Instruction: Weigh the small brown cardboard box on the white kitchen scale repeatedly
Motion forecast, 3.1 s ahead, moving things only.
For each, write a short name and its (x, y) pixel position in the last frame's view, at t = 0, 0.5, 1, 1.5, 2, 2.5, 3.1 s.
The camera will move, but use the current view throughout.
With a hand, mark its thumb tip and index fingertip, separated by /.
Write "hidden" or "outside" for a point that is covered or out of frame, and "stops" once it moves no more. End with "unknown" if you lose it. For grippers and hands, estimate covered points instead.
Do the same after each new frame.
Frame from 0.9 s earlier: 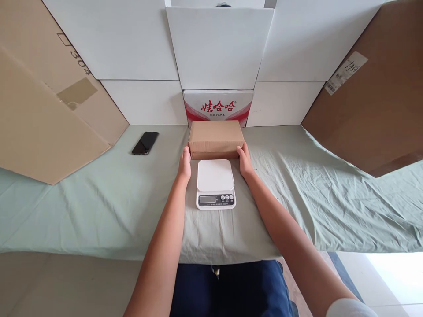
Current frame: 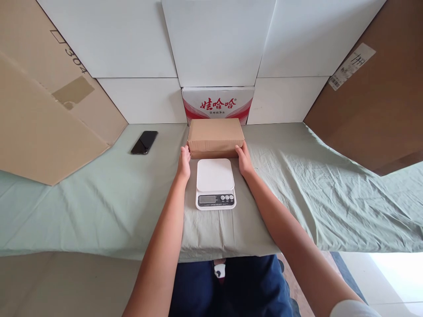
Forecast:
small brown cardboard box: (215, 138) (216, 137) (216, 138) (215, 132) (218, 160) stops
left hand: (180, 145)/(192, 139) (180, 145)/(193, 139) (181, 146)/(193, 139) (183, 153)/(187, 139) (180, 193)/(184, 168) (185, 190)/(184, 169) (185, 189)/(184, 169)
right hand: (236, 145)/(234, 135) (236, 145)/(234, 136) (235, 146)/(234, 136) (236, 151)/(244, 129) (240, 181)/(256, 156) stops

